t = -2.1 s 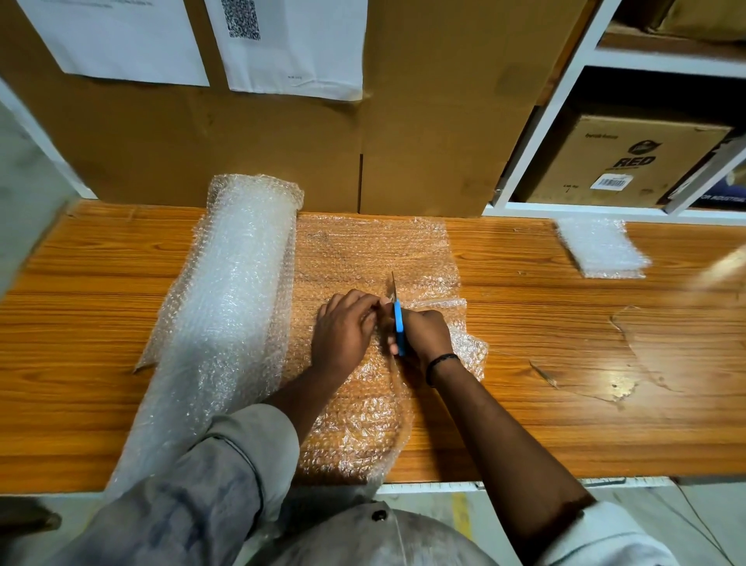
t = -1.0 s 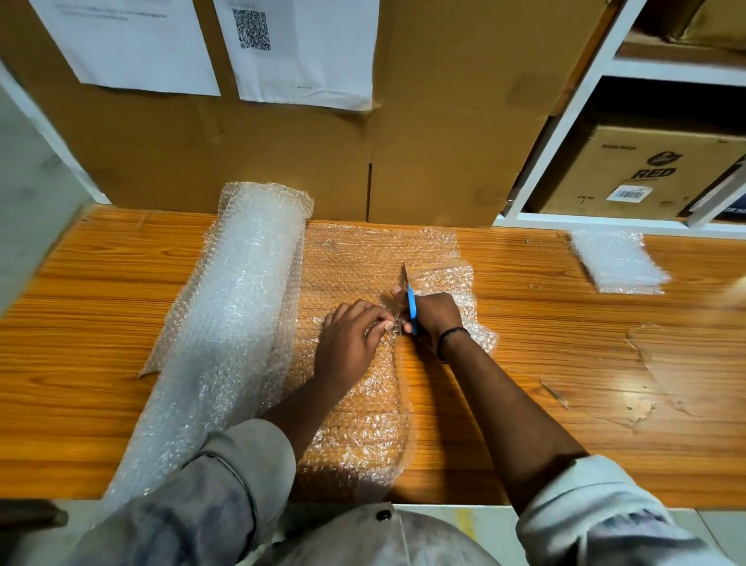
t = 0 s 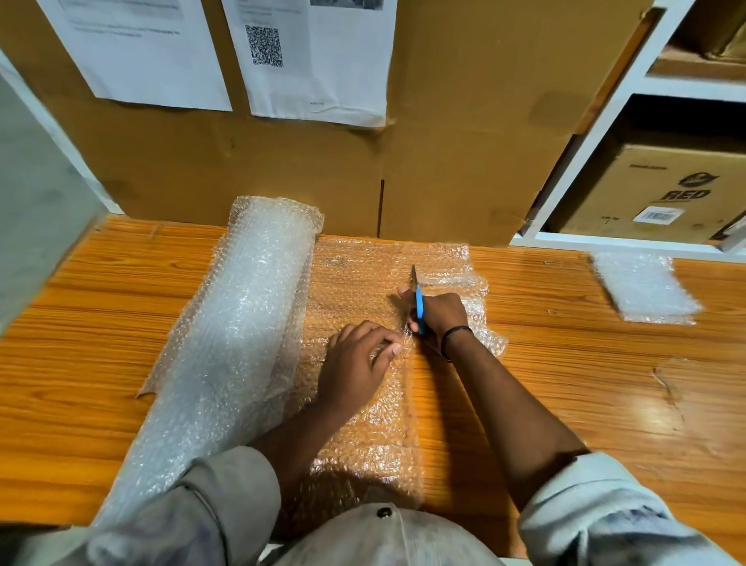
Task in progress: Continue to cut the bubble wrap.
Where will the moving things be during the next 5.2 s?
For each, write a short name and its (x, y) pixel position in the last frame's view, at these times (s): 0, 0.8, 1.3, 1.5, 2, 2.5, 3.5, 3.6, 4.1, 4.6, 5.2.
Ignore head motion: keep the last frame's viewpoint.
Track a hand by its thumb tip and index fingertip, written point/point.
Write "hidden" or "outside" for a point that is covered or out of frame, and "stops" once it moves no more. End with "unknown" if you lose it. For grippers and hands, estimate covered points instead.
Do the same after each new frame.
blue-handled scissors: (418, 300) (415, 269) (411, 241) (406, 239) (423, 256) (421, 239) (409, 237) (409, 237) (418, 236) (424, 250) (416, 239)
left hand: (395, 344)/(396, 342) (389, 284)/(392, 276) (388, 278)/(390, 268) (382, 283)/(387, 267) (391, 272)/(393, 270) (389, 273)/(390, 267) (384, 279)/(389, 267) (384, 279)/(389, 267) (388, 276)/(386, 268) (399, 283)/(396, 257) (395, 278)/(396, 269)
right hand: (393, 290)/(407, 315) (400, 295)/(405, 311) (397, 268)/(404, 290) (392, 266)/(399, 290) (406, 285)/(415, 304) (404, 274)/(411, 295) (391, 268)/(405, 294) (392, 269)/(407, 296) (402, 264)/(410, 287) (405, 279)/(412, 302) (404, 264)/(413, 287)

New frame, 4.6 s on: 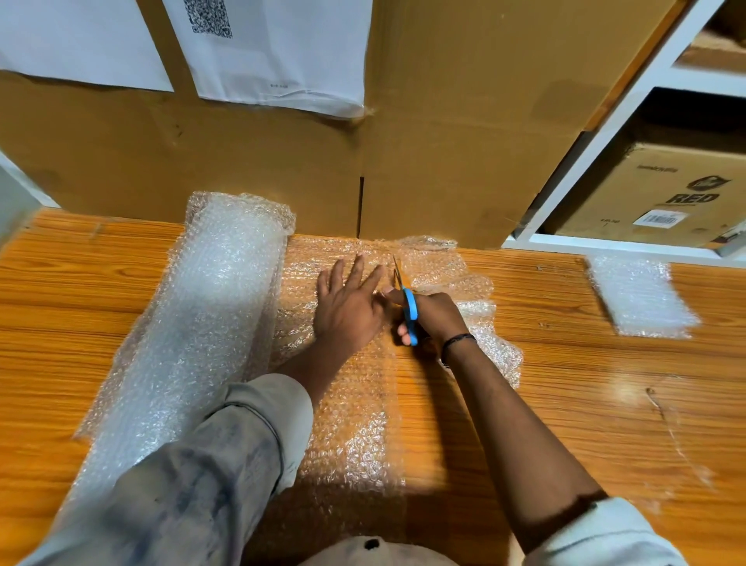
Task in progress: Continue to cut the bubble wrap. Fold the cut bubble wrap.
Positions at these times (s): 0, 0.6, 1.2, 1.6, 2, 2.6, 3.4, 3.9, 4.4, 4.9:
blue-handled scissors: (407, 300) (403, 280) (423, 291) (430, 347) (479, 390) (570, 424) (565, 446) (586, 483) stops
cut strip of bubble wrap: (462, 301) (462, 301) (462, 301) (462, 301) (462, 301) (596, 435) (634, 477) outside outside outside
left hand: (381, 294)/(378, 263) (377, 289)/(378, 276) (371, 291)/(370, 264) (379, 305)/(378, 279) (434, 388)/(448, 349) (457, 384)/(445, 354) (486, 392)/(498, 357) (479, 435)/(486, 422) (468, 416)/(459, 365) (433, 389)/(439, 350)
right hand: (387, 293)/(395, 316) (387, 273)/(397, 298) (397, 286)/(420, 306) (405, 349)/(428, 353) (447, 379)/(482, 381) (548, 419)/(562, 423) (556, 450)/(559, 446) (535, 451)/(538, 416) (547, 375)/(546, 352) outside

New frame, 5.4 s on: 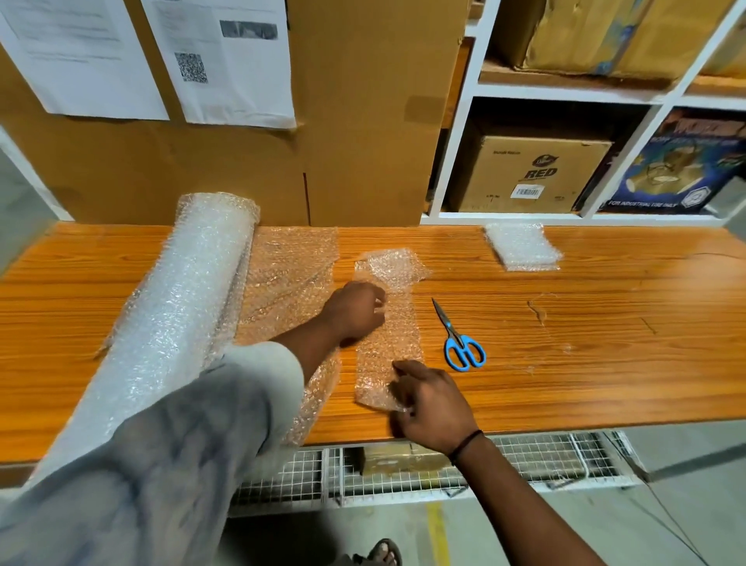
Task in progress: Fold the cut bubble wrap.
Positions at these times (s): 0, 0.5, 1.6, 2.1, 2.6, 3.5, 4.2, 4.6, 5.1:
cut strip of bubble wrap: (389, 329) (389, 324) (391, 318) (391, 318) (391, 316) (391, 315) stops
left hand: (386, 317)/(384, 303) (377, 420)/(378, 375) (368, 369)/(369, 341) (368, 367)/(369, 342) (378, 371)/(376, 368) (393, 343)/(366, 314) (387, 345)/(374, 311) (378, 344)/(368, 316) (388, 343)/(390, 335)
right hand: (404, 419)/(402, 406) (409, 401)/(401, 387) (412, 332)/(424, 305) (415, 367)/(412, 351) (398, 392)/(399, 361) (412, 306)/(412, 300) (413, 301)/(413, 284) (394, 329)/(388, 305) (409, 315)/(401, 298)

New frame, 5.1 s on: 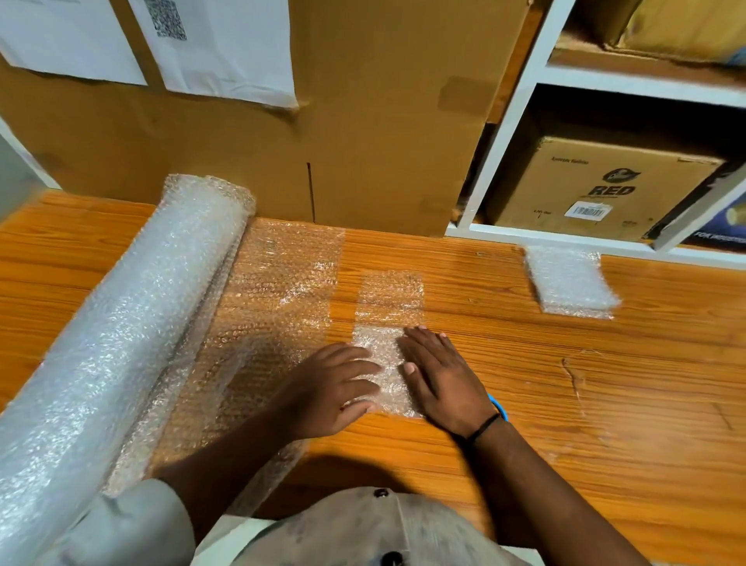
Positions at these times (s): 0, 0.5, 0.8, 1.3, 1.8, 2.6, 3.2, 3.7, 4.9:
cut strip of bubble wrap: (388, 344) (396, 322) (397, 302) (398, 303) (397, 302) (397, 302) (433, 292) (573, 262) (575, 277)
left hand: (373, 398)/(378, 385) (379, 293)/(383, 287) (377, 301)/(359, 264) (381, 337)/(381, 306) (383, 334)/(382, 296) (383, 336)/(381, 299) (425, 311)/(413, 269) (548, 270)/(540, 236) (569, 280)/(552, 254)
right hand: (405, 364)/(401, 337) (418, 334)/(413, 329) (418, 298)/(424, 288) (396, 318)/(403, 289) (415, 316)/(438, 302) (414, 298)/(436, 298) (470, 297)/(475, 263) (601, 268)/(605, 232) (574, 282)/(574, 258)

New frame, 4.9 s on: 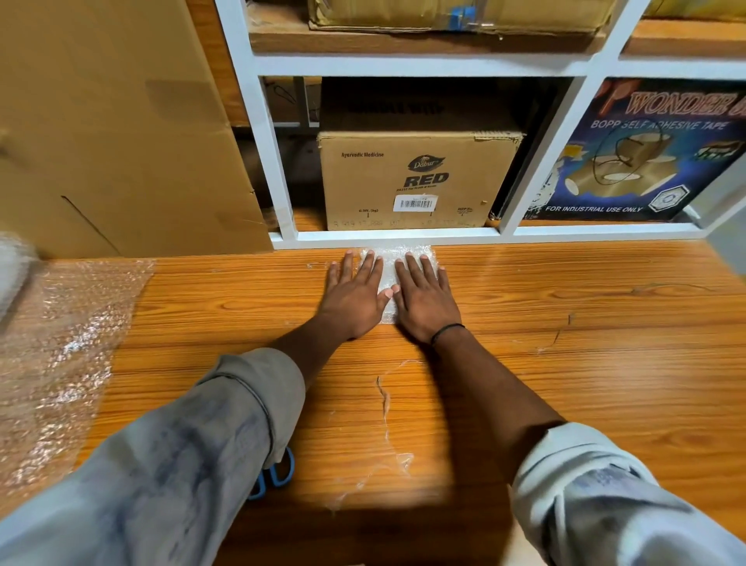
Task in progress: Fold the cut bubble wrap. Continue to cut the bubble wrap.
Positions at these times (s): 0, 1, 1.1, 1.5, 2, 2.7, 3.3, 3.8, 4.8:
blue-handled scissors: (266, 457) (266, 457) (266, 457) (266, 457) (266, 457) (266, 457) (266, 457) (266, 457) (257, 442)
roll of bubble wrap: (9, 271) (9, 271) (9, 271) (9, 271) outside outside outside outside outside
left hand: (389, 286)/(378, 257) (175, 406)/(183, 368) (128, 426)/(139, 385) outside outside outside outside outside outside
right hand: (397, 286)/(402, 258) (190, 420)/(205, 380) (146, 447)/(165, 404) outside/(58, 476) (36, 475)/(64, 438) (135, 461)/(140, 414) (24, 486)/(75, 430) (14, 502)/(100, 434) (234, 489)/(254, 459)

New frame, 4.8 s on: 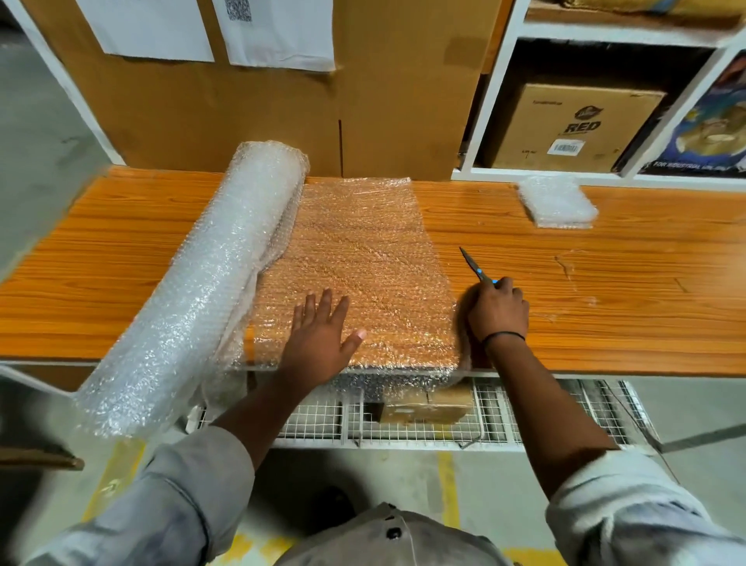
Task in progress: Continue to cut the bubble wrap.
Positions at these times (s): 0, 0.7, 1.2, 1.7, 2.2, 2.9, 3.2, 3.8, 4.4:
blue-handled scissors: (487, 282) (464, 311) (427, 419) (429, 462) (423, 441) (415, 424) (413, 417) (414, 421) (410, 402)
left hand: (361, 329)/(343, 292) (346, 389)/(360, 331) (369, 396)/(383, 352) (382, 391)/(385, 350) (382, 392)/(383, 356) stops
right hand: (488, 300)/(491, 290) (471, 333)/(475, 318) (428, 455)/(427, 428) (421, 479)/(414, 473) (410, 452)/(406, 445) (404, 440)/(402, 434) (403, 439)/(404, 432) (404, 437)/(402, 436) (399, 413)/(397, 416)

